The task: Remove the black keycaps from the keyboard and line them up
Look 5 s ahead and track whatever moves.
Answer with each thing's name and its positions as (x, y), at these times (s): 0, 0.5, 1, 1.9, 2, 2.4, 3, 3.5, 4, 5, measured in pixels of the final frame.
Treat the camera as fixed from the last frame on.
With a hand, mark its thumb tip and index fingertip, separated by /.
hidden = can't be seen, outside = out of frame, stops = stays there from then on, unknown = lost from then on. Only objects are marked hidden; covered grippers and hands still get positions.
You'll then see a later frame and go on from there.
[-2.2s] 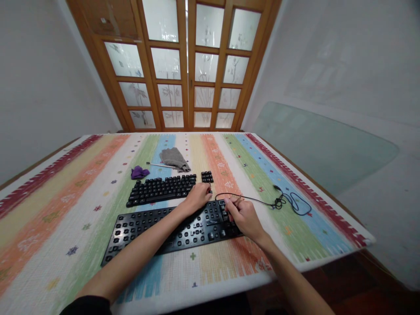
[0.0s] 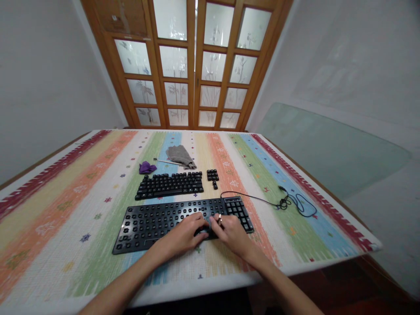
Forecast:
wire keycap puller: (218, 220) (219, 207) (227, 206) (238, 207) (240, 207) (242, 209) (242, 220) (243, 222) (240, 218) (239, 221)
black keycap: hidden hidden (216, 223) (211, 190) stops
left hand: (206, 235)/(210, 232) (210, 235)/(211, 228) (226, 233)/(222, 223) (211, 193)/(212, 192) (210, 191)/(212, 190) (208, 188)/(208, 190) (209, 188)/(209, 190) (211, 199)/(211, 197) (215, 227)/(217, 222) (214, 228)/(216, 221)
right hand: (211, 219)/(214, 232) (213, 206)/(217, 221) (220, 205)/(224, 221) (232, 204)/(234, 220) (234, 204)/(236, 221) (236, 206)/(238, 223) (237, 215)/(237, 232) (238, 220)/(237, 234) (237, 212)/(235, 228) (232, 217)/(231, 233)

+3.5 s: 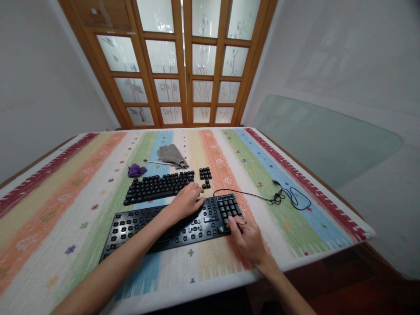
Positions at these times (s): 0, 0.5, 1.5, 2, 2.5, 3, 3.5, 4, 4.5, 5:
wire keycap puller: (235, 221) (233, 217) (231, 220) (231, 222) (222, 210) (224, 201) (233, 200) (237, 198) (243, 201) (243, 203)
black keycap: (221, 229) (221, 229) (221, 229) (221, 229) (219, 225) (216, 221) (220, 217) (215, 194) (213, 190) (212, 188)
left hand: (203, 199)/(204, 197) (208, 228)/(210, 222) (207, 229)/(209, 221) (207, 229)/(209, 221) (207, 228)/(209, 222) (218, 232)/(219, 220) (226, 226)/(222, 219) (219, 204)/(219, 202) (215, 186)/(213, 187) (213, 186)/(212, 186)
right hand: (230, 219)/(230, 234) (229, 212)/(227, 228) (224, 217)/(223, 233) (228, 217)/(226, 232) (216, 209)/(217, 222) (217, 200)/(220, 218) (228, 195)/(227, 213) (232, 194)/(231, 211) (238, 198)/(236, 215) (238, 199)/(237, 216)

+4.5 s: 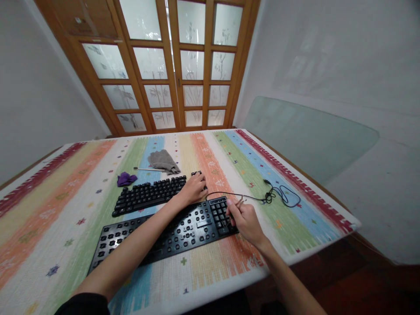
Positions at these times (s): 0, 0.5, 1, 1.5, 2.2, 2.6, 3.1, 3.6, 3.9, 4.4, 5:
black keyboard: (167, 235) (167, 235) (167, 235) (167, 235) (167, 235) (167, 235) (168, 235) (167, 235) (164, 237) (160, 241) (158, 241)
wire keycap puller: (233, 204) (233, 206) (231, 207) (228, 209) (231, 207) (233, 204) (232, 203) (230, 204) (227, 204) (218, 205) (217, 203)
left hand: (207, 190)/(205, 191) (206, 190)/(204, 191) (205, 192)/(204, 190) (161, 175)/(162, 176) (155, 177)/(157, 178) (165, 208)/(169, 204) (200, 251)/(198, 218) (201, 251)/(198, 219) (198, 253)/(197, 220) (192, 259)/(192, 224) (207, 241)/(204, 211)
right hand: (228, 201)/(228, 218) (228, 202)/(229, 220) (225, 203)/(227, 220) (222, 203)/(223, 220) (227, 200)/(227, 216) (229, 199)/(229, 212) (228, 200)/(227, 205) (226, 204)/(223, 208) (224, 207)/(221, 210) (214, 204)/(213, 214) (212, 201)/(212, 211)

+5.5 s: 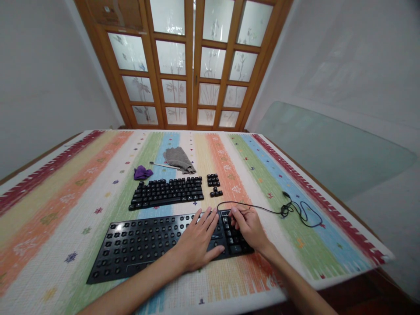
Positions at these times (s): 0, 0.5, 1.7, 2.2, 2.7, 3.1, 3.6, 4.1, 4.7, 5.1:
wire keycap puller: (236, 212) (234, 210) (241, 208) (235, 219) (228, 202) (229, 195) (235, 201) (242, 199) (251, 190) (253, 190)
black keycap: (225, 219) (225, 219) (225, 219) (225, 219) (225, 219) (225, 219) (225, 215) (230, 206) (228, 173) (226, 176)
right hand: (232, 208)/(231, 222) (232, 207)/(230, 218) (238, 211)/(238, 214) (230, 221)/(227, 223) (222, 207)/(224, 213) (222, 197)/(228, 205) (234, 196)/(234, 204) (245, 192)/(243, 200) (255, 184)/(253, 192) (257, 185)/(255, 193)

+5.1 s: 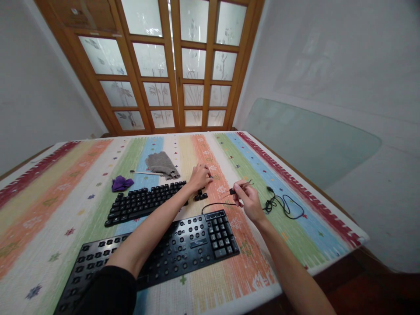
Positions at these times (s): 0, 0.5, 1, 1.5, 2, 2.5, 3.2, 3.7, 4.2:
wire keycap puller: (232, 191) (229, 197) (229, 211) (222, 215) (218, 215) (216, 196) (226, 200) (228, 196) (231, 193)
black keycap: (215, 221) (215, 221) (215, 221) (215, 221) (215, 221) (215, 216) (214, 209) (216, 202) (218, 201)
left hand: (213, 180)/(211, 179) (212, 180)/(210, 177) (207, 197)/(209, 198) (204, 223)/(206, 220) (204, 222)/(205, 219) (206, 224)/(206, 216) (219, 217)/(217, 205) (219, 210)/(216, 203) (218, 207)/(214, 198)
right hand: (235, 185)/(235, 193) (229, 194)/(229, 200) (227, 212)/(227, 217) (220, 216)/(220, 222) (214, 216)/(214, 223) (209, 197)/(216, 207) (230, 194)/(229, 201) (234, 191)/(231, 197) (238, 188)/(235, 194)

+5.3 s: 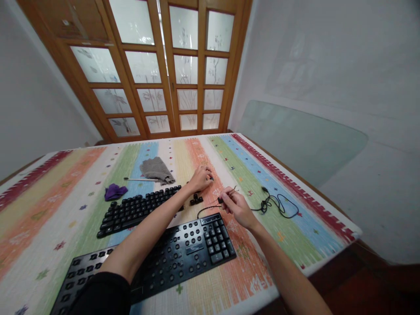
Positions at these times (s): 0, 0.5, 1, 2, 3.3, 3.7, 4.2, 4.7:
wire keycap puller: (221, 199) (219, 202) (218, 203) (218, 203) (219, 202) (226, 206) (226, 216) (222, 218)
left hand: (211, 181)/(212, 181) (210, 181)/(211, 181) (209, 182)/(209, 181) (209, 182)/(209, 182) (209, 182)/(209, 181) (207, 184)/(209, 179) (206, 229)/(208, 227) (204, 232)/(207, 228)
right hand: (222, 194)/(221, 201) (219, 198)/(221, 208) (219, 198)/(220, 208) (218, 198)/(219, 209) (218, 198)/(219, 206) (224, 202)/(224, 210) (225, 215)/(226, 220) (218, 222)/(217, 226)

